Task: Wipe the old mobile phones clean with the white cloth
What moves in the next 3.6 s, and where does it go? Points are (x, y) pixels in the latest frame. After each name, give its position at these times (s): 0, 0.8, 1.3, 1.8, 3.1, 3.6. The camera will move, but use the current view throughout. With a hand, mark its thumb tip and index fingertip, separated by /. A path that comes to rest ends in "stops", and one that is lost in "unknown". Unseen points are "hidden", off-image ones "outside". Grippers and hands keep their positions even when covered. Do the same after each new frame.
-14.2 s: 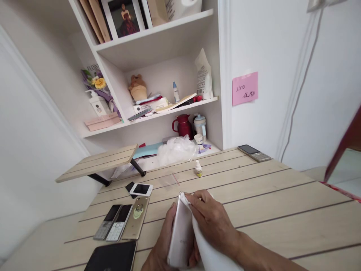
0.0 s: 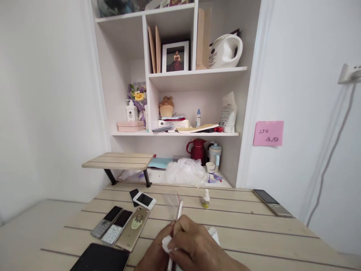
rose-gold Vivo smartphone: hidden hidden (176, 242) (173, 242) hidden (160, 225)
white cleaning cloth: (169, 245) (167, 250) (191, 256) outside outside outside
right hand: (175, 243)/(172, 250) (169, 253)/(174, 265) (180, 223)/(175, 230) (176, 232)/(169, 235) (173, 259)/(160, 265) (175, 243)/(164, 237)

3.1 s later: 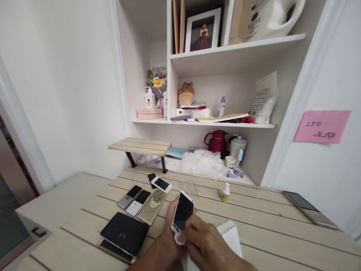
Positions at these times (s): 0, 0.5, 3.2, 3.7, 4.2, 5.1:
rose-gold Vivo smartphone: hidden (178, 207) hidden hidden (189, 211) (195, 221)
white cleaning cloth: (185, 250) (192, 250) hidden (190, 225) (203, 235) (206, 243)
right hand: (192, 240)/(179, 242) (194, 226)/(183, 218) unknown

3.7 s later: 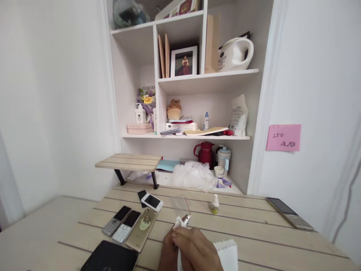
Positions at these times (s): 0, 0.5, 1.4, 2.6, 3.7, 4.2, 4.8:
rose-gold Vivo smartphone: hidden (179, 229) (185, 239) (169, 226) (168, 229) (167, 226) (173, 191)
white cleaning cloth: (179, 245) (192, 253) (195, 263) (183, 256) (196, 260) (188, 259) (194, 223)
right hand: (185, 244)/(175, 234) (192, 229)/(183, 222) (188, 230)/(184, 218) (181, 235)/(181, 219) (190, 219)/(182, 235) (182, 237)/(180, 244) (191, 208)/(182, 198)

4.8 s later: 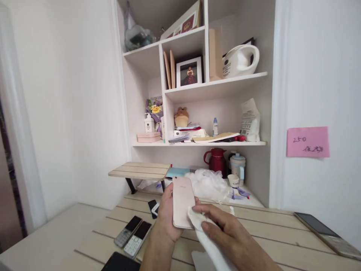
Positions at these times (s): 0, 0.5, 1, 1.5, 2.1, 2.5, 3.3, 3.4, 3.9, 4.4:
rose-gold Vivo smartphone: (183, 202) (188, 203) (183, 205) (198, 220) (206, 224) (193, 212) (199, 221) (198, 220) (197, 219) (183, 207)
white cleaning cloth: (208, 239) (209, 234) (223, 239) (230, 235) (252, 237) (220, 215) (244, 233) (237, 231) (228, 232) (221, 232)
left hand: (179, 184)/(191, 190) (184, 183)/(198, 192) (180, 182)/(197, 193) (188, 191)/(227, 219) (196, 196)/(233, 216) (185, 187)/(205, 193) (189, 199)/(225, 248) (188, 197)/(227, 240) (189, 192)/(221, 206) (178, 184)/(192, 185)
right hand: (203, 222)/(194, 210) (207, 221)/(200, 217) (215, 212)/(222, 218) (224, 204)/(229, 215) (244, 213)/(242, 215) (231, 195)/(218, 198) (243, 208)/(238, 210) (237, 204)/(236, 204) (219, 218)/(215, 215) (218, 207)/(208, 197)

